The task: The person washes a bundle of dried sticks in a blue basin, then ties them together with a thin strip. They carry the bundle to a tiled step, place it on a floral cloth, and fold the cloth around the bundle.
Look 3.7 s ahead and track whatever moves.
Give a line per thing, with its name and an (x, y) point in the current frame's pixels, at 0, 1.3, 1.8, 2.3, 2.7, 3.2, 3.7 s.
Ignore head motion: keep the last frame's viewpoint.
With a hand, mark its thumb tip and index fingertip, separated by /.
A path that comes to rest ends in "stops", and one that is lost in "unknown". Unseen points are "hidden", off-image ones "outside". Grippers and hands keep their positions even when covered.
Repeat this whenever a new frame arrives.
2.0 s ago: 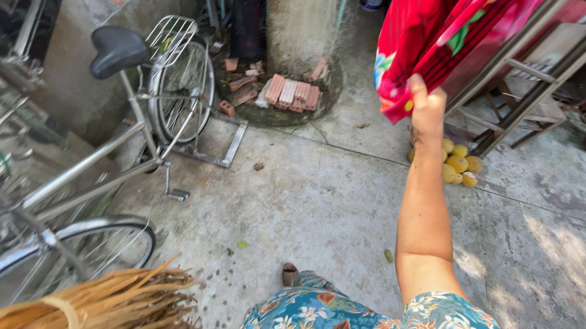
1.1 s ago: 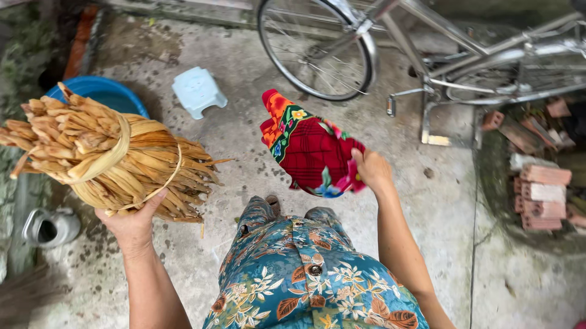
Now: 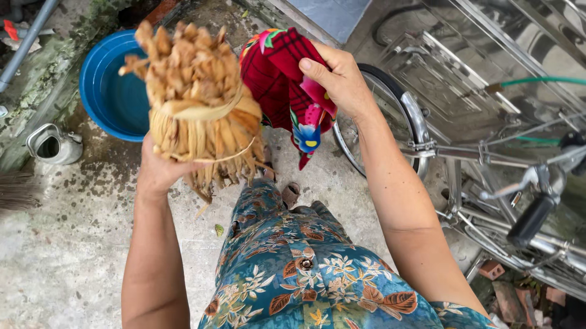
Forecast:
bundle of dried sticks: (200, 108) outside outside outside outside outside outside
red floral cloth: (288, 87) outside outside outside outside outside outside
left hand: (208, 163)/(189, 114) outside outside outside outside outside outside
right hand: (302, 64)/(290, 52) outside unknown

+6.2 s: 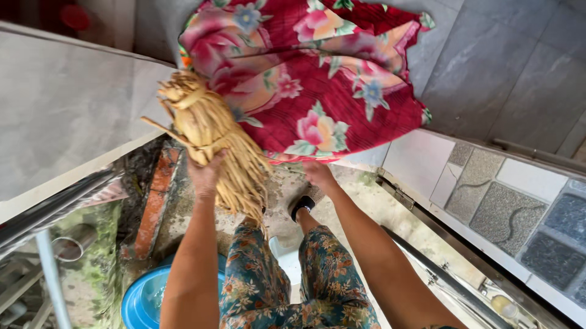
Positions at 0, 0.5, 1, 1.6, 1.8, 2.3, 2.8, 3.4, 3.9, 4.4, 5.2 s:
bundle of dried sticks: (218, 144) (151, 142) (259, 93) (298, 100) (299, 97) (299, 97) (327, 92) (363, 85) (360, 75) (355, 78) hidden
red floral cloth: (302, 80) (305, 117) (305, 117) (305, 117) (305, 117) (304, 113) (301, 105) (303, 102) (305, 97) (305, 99) (306, 103)
left hand: (231, 131)/(193, 116) (173, 151)/(141, 135) (246, 118)/(255, 94) (298, 125)/(276, 117) (288, 171)/(281, 139) (256, 158)/(261, 148) (245, 78)/(238, 69) (255, 128)/(273, 111) (267, 114)/(271, 88) (263, 128)/(268, 94) (252, 36)/(236, 15)
right hand: (292, 159)/(287, 153) (331, 150)/(330, 139) (392, 119)/(389, 87) (327, 111)/(336, 93) (341, 124)/(345, 121) (350, 147)/(352, 135) (363, 88)/(371, 75) (331, 137)/(336, 116) (332, 109)/(344, 83) (320, 120)/(328, 83) (323, 132)/(329, 105)

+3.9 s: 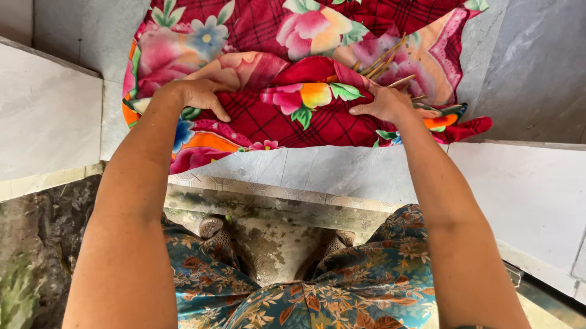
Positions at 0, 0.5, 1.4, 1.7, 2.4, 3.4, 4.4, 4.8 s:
red floral cloth: (298, 91) (296, 92) (301, 103) (292, 95) (286, 111) (282, 50) (287, 109) (271, 102)
left hand: (238, 127)/(246, 90) (238, 152)/(236, 94) (209, 11)/outside (192, 41)/outside (255, 165)/(265, 123) (264, 50)/outside (232, 92)/(229, 112) (225, 71)/(212, 80)
right hand: (343, 114)/(357, 76) (325, 134)/(332, 73) (333, 152)/(338, 108) (335, 142)/(335, 108) (330, 165)/(341, 116) (307, 64)/(325, 16) (304, 121)/(319, 112) (271, 95)/(284, 49)

